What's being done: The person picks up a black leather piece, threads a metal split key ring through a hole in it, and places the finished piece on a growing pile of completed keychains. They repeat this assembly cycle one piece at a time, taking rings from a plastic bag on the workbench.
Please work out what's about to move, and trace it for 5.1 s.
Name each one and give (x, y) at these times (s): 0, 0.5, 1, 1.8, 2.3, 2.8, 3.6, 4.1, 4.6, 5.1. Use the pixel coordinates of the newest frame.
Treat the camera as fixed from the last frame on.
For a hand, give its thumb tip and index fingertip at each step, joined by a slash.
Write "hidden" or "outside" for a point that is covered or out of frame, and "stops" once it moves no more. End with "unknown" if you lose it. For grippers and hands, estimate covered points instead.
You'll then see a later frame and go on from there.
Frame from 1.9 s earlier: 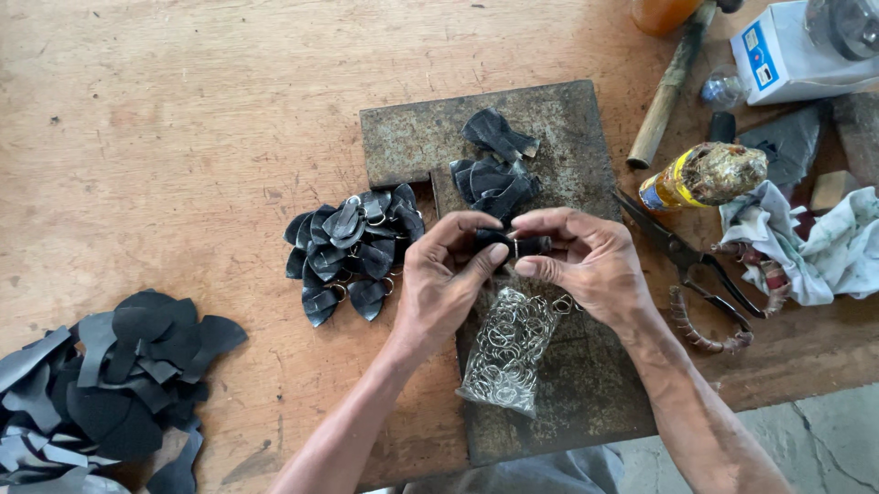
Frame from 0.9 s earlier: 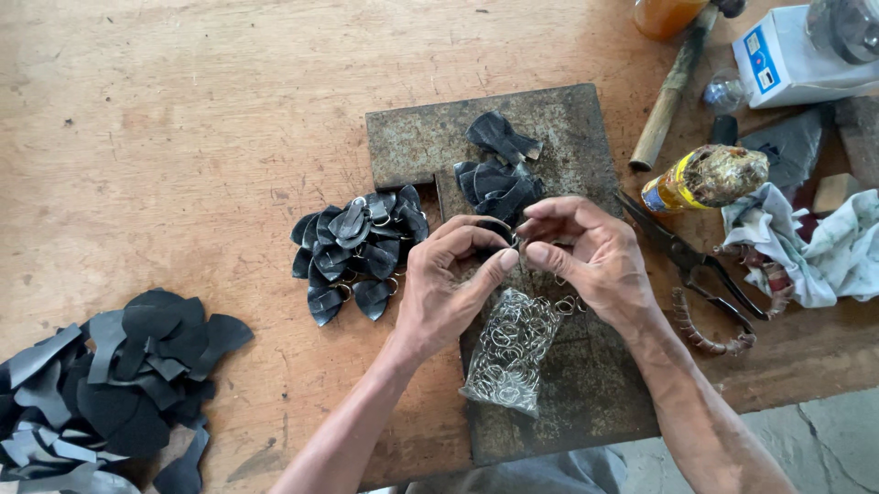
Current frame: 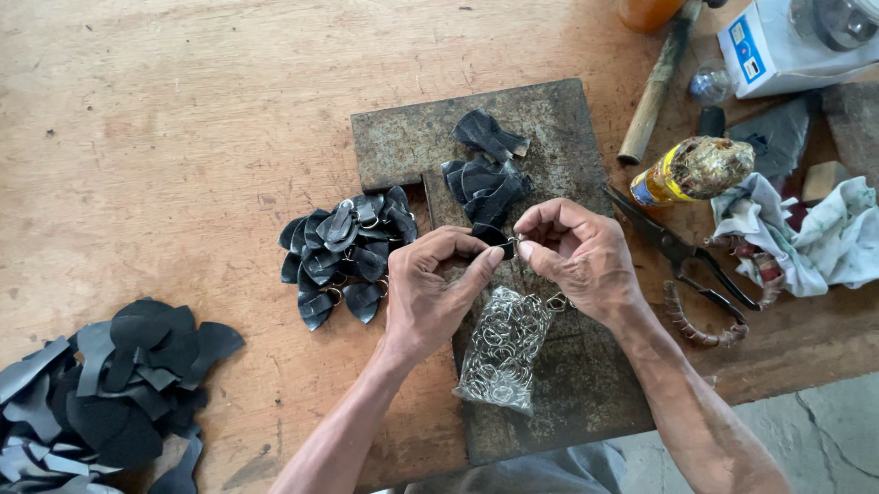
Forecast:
black leather piece: (493, 240) (495, 241) (467, 230) (494, 248) (498, 249) (505, 242) (509, 241) stops
metal key ring: (516, 242) (514, 248) (488, 234) (517, 253) (522, 245) (525, 235) (531, 233) stops
left hand: (498, 253)/(489, 253) (502, 261)/(491, 256) (469, 247)/(462, 251) (504, 271)/(488, 262) (478, 258)/(468, 248) (490, 259)/(491, 226) (452, 222)/(471, 213) (437, 213)/(466, 211) (459, 226)/(481, 222) (480, 242)/(495, 230)
right hand: (522, 250)/(523, 231) (521, 257)/(513, 232) (534, 242)/(526, 220) (521, 265)/(508, 242) (525, 255)/(517, 242) (531, 246)/(523, 234) (532, 244)/(526, 228) stops

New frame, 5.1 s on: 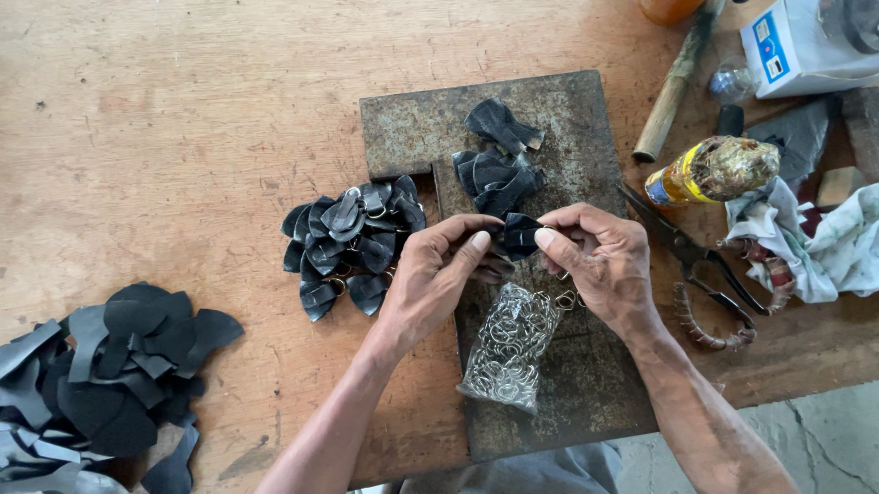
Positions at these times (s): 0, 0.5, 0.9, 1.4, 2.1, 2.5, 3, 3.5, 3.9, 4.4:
black leather piece: (518, 236) (514, 232) (510, 226) (505, 231) (502, 233) (506, 245) (505, 274) (511, 247) (507, 257) (504, 256)
metal key ring: (543, 228) (539, 230) (536, 227) (528, 228) (526, 227) (526, 241) (532, 245) stops
left hand: (486, 236)/(501, 225) (511, 245)/(513, 227) (513, 240)/(514, 225) (507, 239)/(508, 223) (501, 243)/(503, 226) (501, 256)/(503, 233) (506, 274)/(505, 272) (510, 257)/(506, 236) (504, 269)/(507, 245) (501, 267)/(511, 249)
right hand: (541, 236)/(538, 227) (534, 240)/(533, 227) (528, 235)/(528, 225) (522, 238)/(522, 223) (529, 233)/(531, 234) (528, 260)/(516, 234) (527, 275)/(525, 269) (527, 259)/(525, 244) stops

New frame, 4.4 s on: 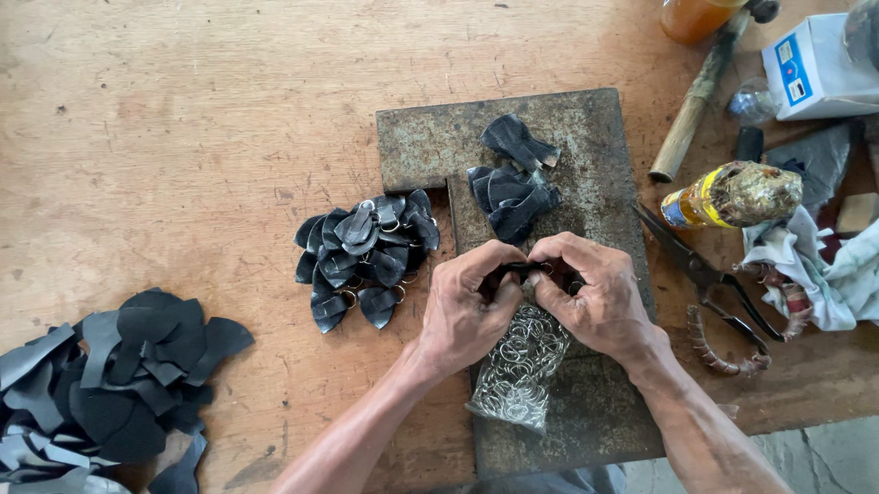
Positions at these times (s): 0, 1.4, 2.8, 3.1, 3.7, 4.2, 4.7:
black leather piece: (514, 269) hidden (383, 263) stops
metal key ring: (543, 266) hidden (403, 255) stops
black leather piece: hidden (506, 216) (506, 216) (506, 216) (513, 217) (525, 237) (509, 251)
metal key ring: hidden hidden (566, 281) (564, 281) (566, 227) (566, 228) (548, 245)
left hand: (511, 280)/(521, 263) (435, 257)/(428, 228) (524, 294)/(485, 314) (514, 332)/(491, 325) (505, 223)/(512, 203) (502, 249)/(511, 220) (509, 260)/(499, 239)
right hand: (534, 277)/(536, 258) (540, 249)/(556, 248) (551, 279)/(564, 257) (554, 287)/(576, 262) (565, 231)/(575, 223) (580, 230)/(573, 216) (554, 260)/(551, 233)

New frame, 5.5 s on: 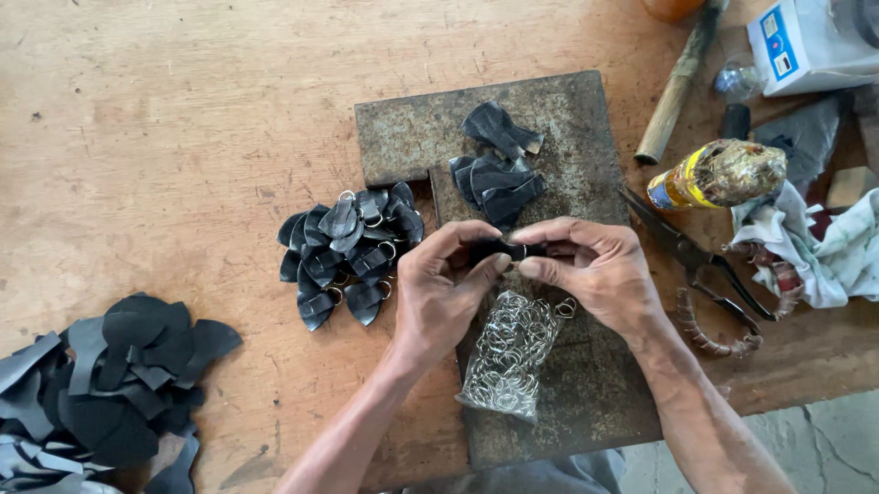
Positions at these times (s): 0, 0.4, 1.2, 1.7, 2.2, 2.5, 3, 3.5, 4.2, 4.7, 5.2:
metal key ring: (522, 251) (522, 258) (506, 249) (520, 259) (518, 261) (523, 251) (527, 253) (532, 249) (536, 247) (538, 243) (530, 248)
left hand: (506, 262)/(498, 237) (508, 264)/(501, 246) (505, 265)/(493, 227) (514, 276)/(485, 232) (525, 284)/(497, 265) (506, 266)/(498, 259) (514, 277)/(507, 264) (516, 283)/(511, 258) (515, 276)/(514, 251) (516, 274)/(515, 244) (512, 266)/(511, 250)
right hand: (527, 269)/(523, 239) (532, 267)/(526, 245) (548, 247)/(533, 235) (533, 270)/(521, 249) (522, 274)/(528, 268) (526, 263)/(536, 262) (533, 256)/(528, 235) (531, 260)/(525, 246) (541, 257)/(533, 241) (540, 256)/(533, 239) (534, 263)/(526, 244)

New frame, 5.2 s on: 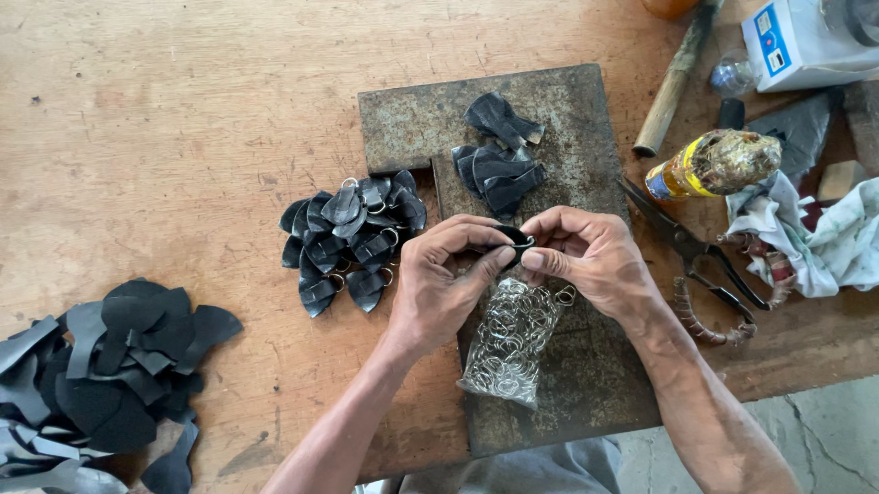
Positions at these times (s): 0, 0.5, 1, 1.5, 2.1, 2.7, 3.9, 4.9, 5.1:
black leather piece: (511, 242) (517, 238) (525, 233) (529, 232) (527, 233) (530, 236) (507, 255) (486, 254) (479, 249)
metal key ring: (529, 242) (543, 231) (549, 226) (553, 225) (551, 225) (555, 228) hidden (512, 247) (506, 249)
left hand: (512, 257)/(511, 241) (517, 272)/(510, 216) (518, 270)/(495, 190) (495, 255)/(478, 188) (517, 269)/(495, 196) (516, 267)/(506, 212) (509, 261)/(500, 267) (502, 256)/(504, 242) (490, 256)/(496, 242)
right hand: (532, 256)/(525, 238) (540, 241)/(536, 225) (544, 237)/(542, 221) (546, 236)/(544, 218) (546, 235)/(542, 219) (545, 239)/(543, 221) (523, 259)/(521, 245) (513, 257)/(525, 253) (511, 262)/(513, 256)

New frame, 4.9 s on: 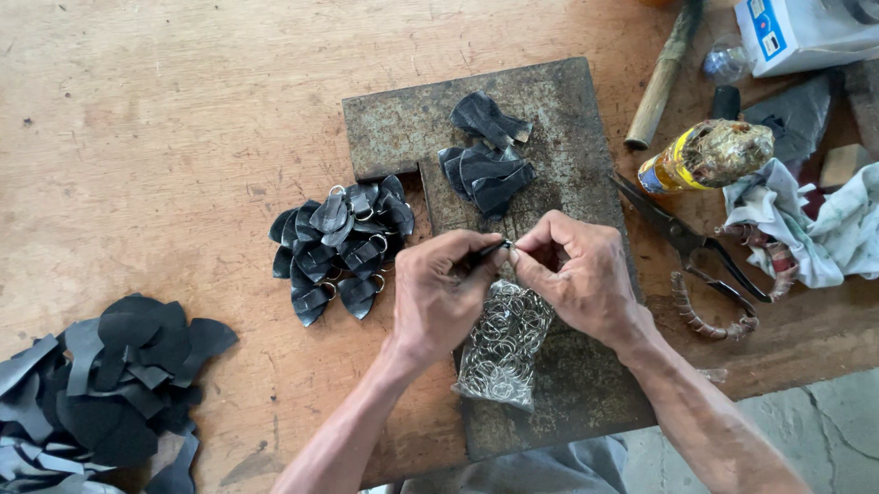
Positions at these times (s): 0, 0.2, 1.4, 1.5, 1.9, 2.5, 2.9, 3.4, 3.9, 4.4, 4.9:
black leather piece: (482, 254) (475, 250) (502, 254) (500, 261) (493, 234) (492, 243) (499, 267) (485, 253) (418, 251) (354, 249) (354, 249)
metal key ring: (508, 246) (502, 248) (526, 248) (526, 253) (518, 235) (514, 239) (508, 247) (498, 260) (432, 246) (369, 233) (369, 233)
metal key ring: hidden hidden hidden hidden hidden hidden hidden hidden (602, 276) (612, 273) (558, 209)
left hand: (498, 256)/(499, 242) (486, 257)/(491, 241) (493, 261)/(499, 250) (498, 263)/(500, 263) (482, 242)/(490, 235) (483, 249)/(492, 235) (493, 274)/(500, 261) (487, 259)/(491, 241) (414, 244)/(410, 221) (493, 199)/(491, 181) (475, 215)/(469, 195)
right hand: (509, 256)/(522, 251) (507, 261)/(510, 255) (512, 262)/(516, 247) (513, 263)/(511, 252) (531, 229)/(509, 223) (517, 253)/(507, 234) (516, 275)/(512, 253) (535, 255)/(527, 237) (584, 295)/(582, 265) (608, 280)/(621, 261) (565, 211)/(564, 208)

